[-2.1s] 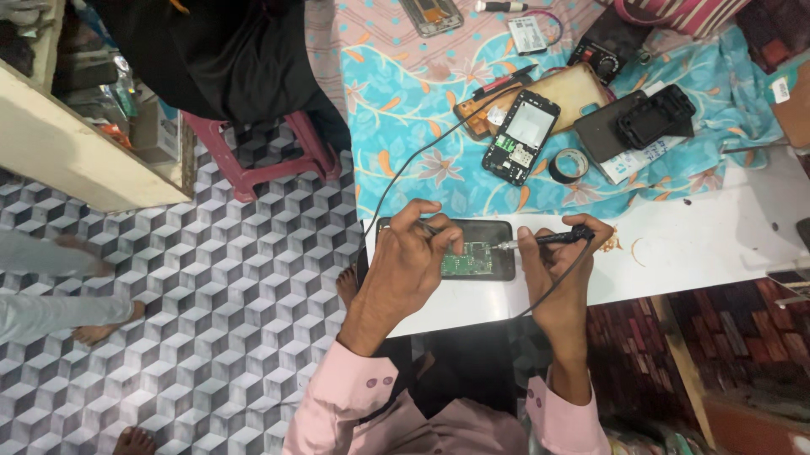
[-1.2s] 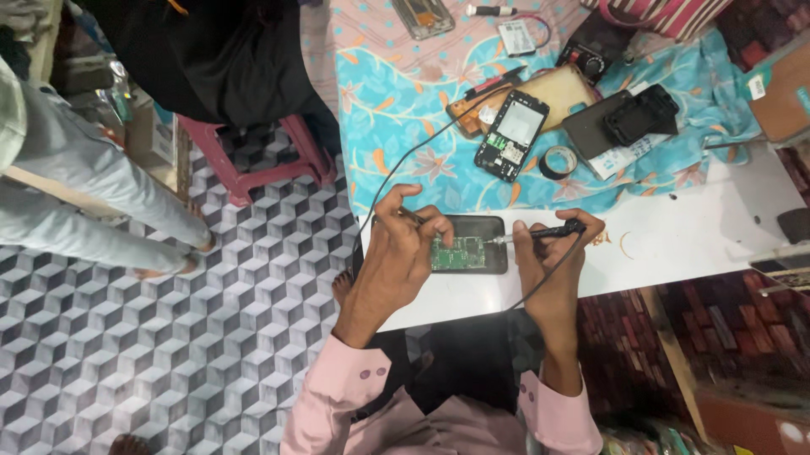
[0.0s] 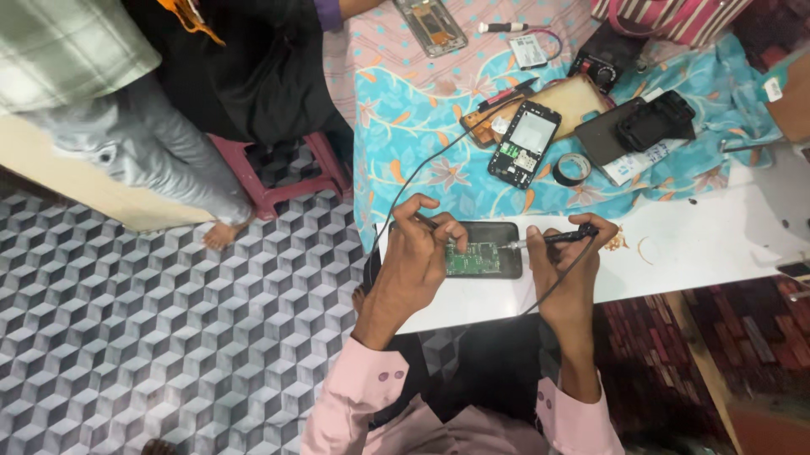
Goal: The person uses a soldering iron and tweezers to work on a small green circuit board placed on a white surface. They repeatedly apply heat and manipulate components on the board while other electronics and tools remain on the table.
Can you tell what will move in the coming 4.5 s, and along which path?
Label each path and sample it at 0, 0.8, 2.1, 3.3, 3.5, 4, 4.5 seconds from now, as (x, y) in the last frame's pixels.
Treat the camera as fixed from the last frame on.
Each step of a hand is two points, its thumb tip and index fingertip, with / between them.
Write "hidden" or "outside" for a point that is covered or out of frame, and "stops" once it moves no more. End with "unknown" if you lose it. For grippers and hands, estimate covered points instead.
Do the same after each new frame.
right hand: (529, 230)/(563, 221) (533, 228)/(574, 217) (531, 227)/(567, 217) (539, 231)/(579, 219) (541, 231)/(581, 219) (534, 232)/(574, 220) (533, 234)/(574, 221)

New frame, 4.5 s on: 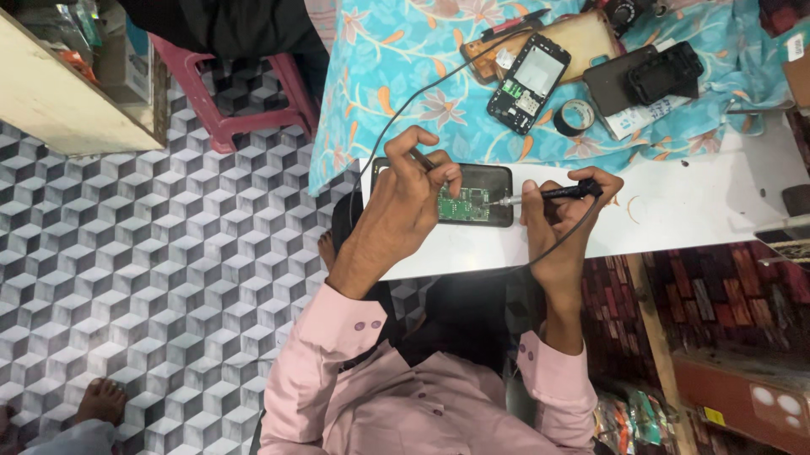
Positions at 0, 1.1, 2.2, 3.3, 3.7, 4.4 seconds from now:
black corded soldering iron: (553, 193) (553, 185) (535, 191) (550, 199) stops
right hand: (528, 184)/(573, 173) (540, 175)/(577, 167) (518, 178)/(548, 176) (527, 188)/(564, 179) (535, 183)/(572, 172) (542, 182)/(577, 169)

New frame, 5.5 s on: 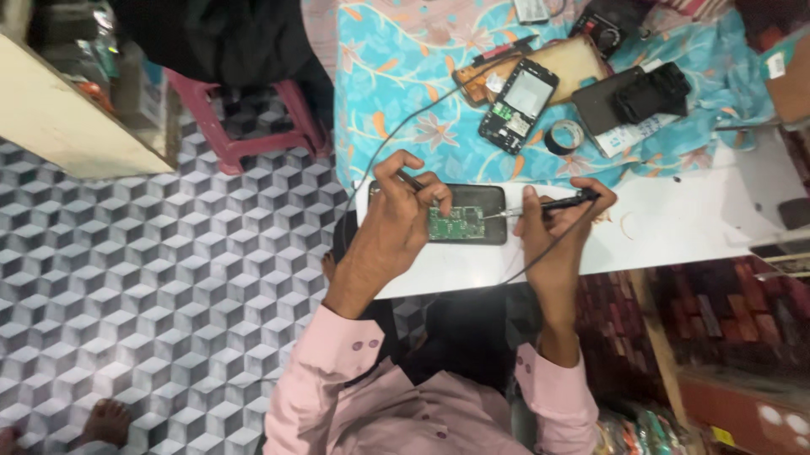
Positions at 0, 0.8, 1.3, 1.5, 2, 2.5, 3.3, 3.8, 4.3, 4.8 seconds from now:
black corded soldering iron: (552, 205) (551, 201) (547, 201) (549, 198) (549, 203) (552, 197) (539, 194) (541, 196) (543, 198) (545, 202)
right hand: (529, 195)/(571, 184) (524, 191)/(570, 178) (523, 188)/(565, 179) (524, 188)/(569, 178) (528, 191)/(568, 177) (531, 187)/(570, 171) (508, 186)/(555, 171) (515, 187)/(544, 180) (515, 188)/(528, 193) (522, 188)/(566, 178)

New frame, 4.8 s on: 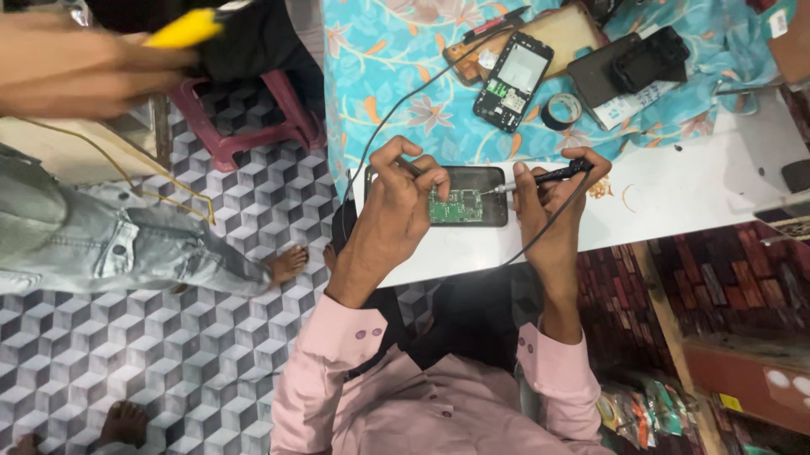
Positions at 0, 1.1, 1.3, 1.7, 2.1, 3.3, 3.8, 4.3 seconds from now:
left hand: (433, 168)/(413, 153) (422, 159)/(410, 143) stops
right hand: (519, 165)/(563, 152) (519, 167)/(565, 153) (520, 169)/(563, 156) (518, 170)/(562, 158) (514, 172)/(549, 162) (517, 172)/(560, 160) stops

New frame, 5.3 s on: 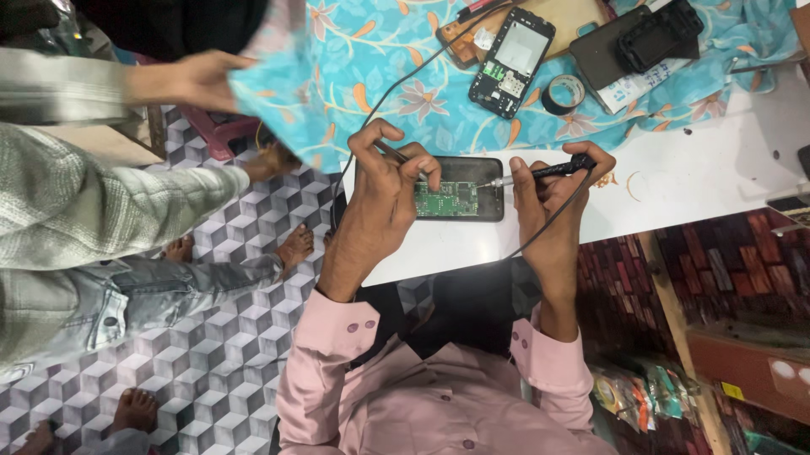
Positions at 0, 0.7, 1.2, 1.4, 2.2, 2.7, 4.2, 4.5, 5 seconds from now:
black corded soldering iron: (543, 173) (539, 169) (542, 173) (542, 172) (544, 173) (547, 179) (548, 177) (555, 185) (562, 179)
right hand: (517, 162)/(560, 148) (515, 162)/(564, 148) (516, 161)/(565, 147) (516, 161)/(568, 148) (520, 161)/(564, 148) (529, 167)/(572, 151) (530, 168)/(572, 153) (545, 173)/(586, 160) (546, 161)/(587, 155)

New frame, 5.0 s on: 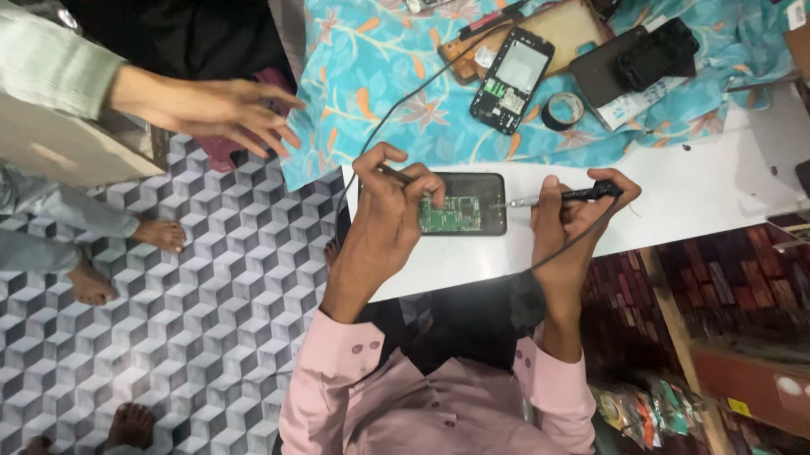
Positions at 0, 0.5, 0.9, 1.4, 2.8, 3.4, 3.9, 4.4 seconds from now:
black corded soldering iron: (566, 196) (551, 195) stops
right hand: (549, 178)/(591, 173) (535, 182)/(574, 172) (533, 183)/(574, 172) (526, 186)/(569, 176) (531, 187)/(571, 179) stops

